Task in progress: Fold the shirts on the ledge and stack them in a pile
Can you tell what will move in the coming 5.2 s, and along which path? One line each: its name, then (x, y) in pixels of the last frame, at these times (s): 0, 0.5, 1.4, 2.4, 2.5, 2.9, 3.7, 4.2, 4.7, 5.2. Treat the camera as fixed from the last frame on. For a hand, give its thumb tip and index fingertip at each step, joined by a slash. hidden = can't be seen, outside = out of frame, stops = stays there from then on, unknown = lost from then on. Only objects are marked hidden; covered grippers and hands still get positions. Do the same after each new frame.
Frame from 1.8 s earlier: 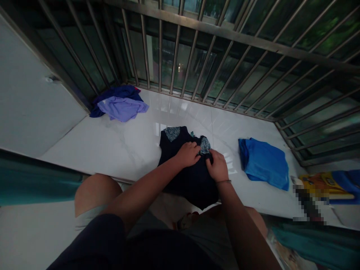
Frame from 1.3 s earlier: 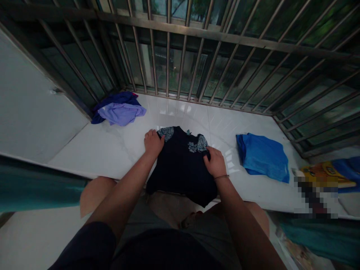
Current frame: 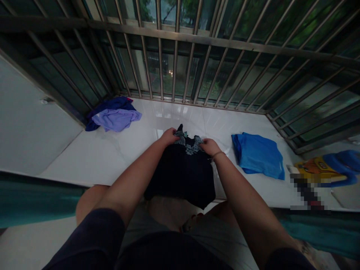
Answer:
dark navy shirt: (182, 172) (183, 179) (184, 171) (186, 150) (183, 156) (184, 149) (182, 150) (184, 155) (184, 159) (186, 163)
left hand: (178, 139)/(177, 135) (157, 170)/(169, 169) (172, 141)/(170, 141) (167, 159)/(170, 157) (168, 147)/(169, 146) (163, 148)/(169, 146) (166, 166)/(167, 161) (162, 171)/(165, 172) (163, 188)/(167, 176) (160, 189)/(166, 182)
right hand: (199, 143)/(200, 143) (214, 175)/(206, 176) (203, 145)/(203, 143) (209, 159)/(204, 155) (209, 147)/(205, 145) (208, 150)/(202, 146) (194, 163)/(192, 154) (203, 171)/(203, 171) (202, 173)/(200, 168) (217, 173)/(221, 177)

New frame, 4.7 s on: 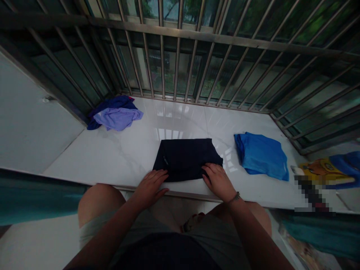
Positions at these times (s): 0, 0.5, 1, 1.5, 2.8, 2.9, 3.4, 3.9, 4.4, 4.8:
dark navy shirt: (186, 159) (188, 163) (190, 162) (180, 161) (177, 159) stops
left hand: (166, 187)/(169, 176) (162, 188)/(169, 182) (163, 189)/(168, 180) (166, 189)/(167, 178) (165, 185)/(167, 182) (165, 184)/(167, 182) (164, 167)/(160, 172) (161, 162)/(157, 168) stops
right hand: (205, 174)/(203, 168) (220, 174)/(224, 177) (228, 171)/(230, 175) (193, 173)/(193, 174) (181, 180)/(179, 180) stops

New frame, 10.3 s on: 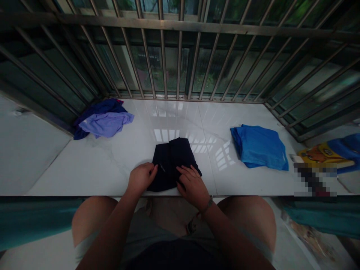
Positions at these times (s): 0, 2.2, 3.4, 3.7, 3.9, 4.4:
dark navy shirt: (173, 163) (184, 161) (169, 166) (162, 165) (162, 170) (165, 172)
left hand: (156, 166)/(152, 174) (159, 185)/(161, 178) (153, 185)/(156, 181) (150, 178)/(151, 177) (155, 178)/(153, 177) (155, 183)/(156, 198)
right hand: (179, 182)/(177, 182) (208, 156)/(207, 149) (183, 157)/(176, 153) (160, 175)/(154, 171) (165, 155)/(162, 149) (167, 145)/(168, 146)

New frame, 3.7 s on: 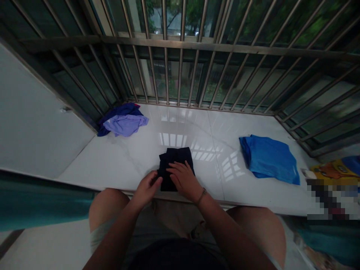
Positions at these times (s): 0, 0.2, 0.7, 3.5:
dark navy shirt: (174, 165) (173, 170) (176, 172) (285, 161)
left hand: (162, 176)/(162, 176) (167, 177)/(164, 176) (166, 182)/(165, 197) (141, 138)/(141, 142)
right hand: (171, 175)/(166, 170) (176, 157)/(174, 151) (179, 147)/(179, 149) (220, 177)/(221, 171)

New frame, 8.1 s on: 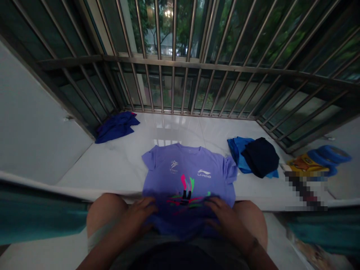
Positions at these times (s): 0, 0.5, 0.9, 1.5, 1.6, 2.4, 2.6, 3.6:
lavender printed T-shirt: (188, 187) (183, 179) (168, 176) (174, 173) (174, 173) (173, 172) (173, 172) (164, 170)
left hand: (150, 222)/(161, 210) (157, 175)/(154, 166) (126, 167)/(124, 160) (176, 157)/(174, 148) (174, 154)/(173, 147) (184, 152)/(186, 151) (185, 152)/(186, 149) (179, 148)/(184, 144)
right hand: (210, 217)/(204, 202) (201, 178)/(202, 167) (184, 171)/(188, 160) (221, 166)/(224, 160) (225, 166)/(227, 163) (225, 153)/(228, 155) (225, 157)/(228, 158) (194, 192)/(190, 193)

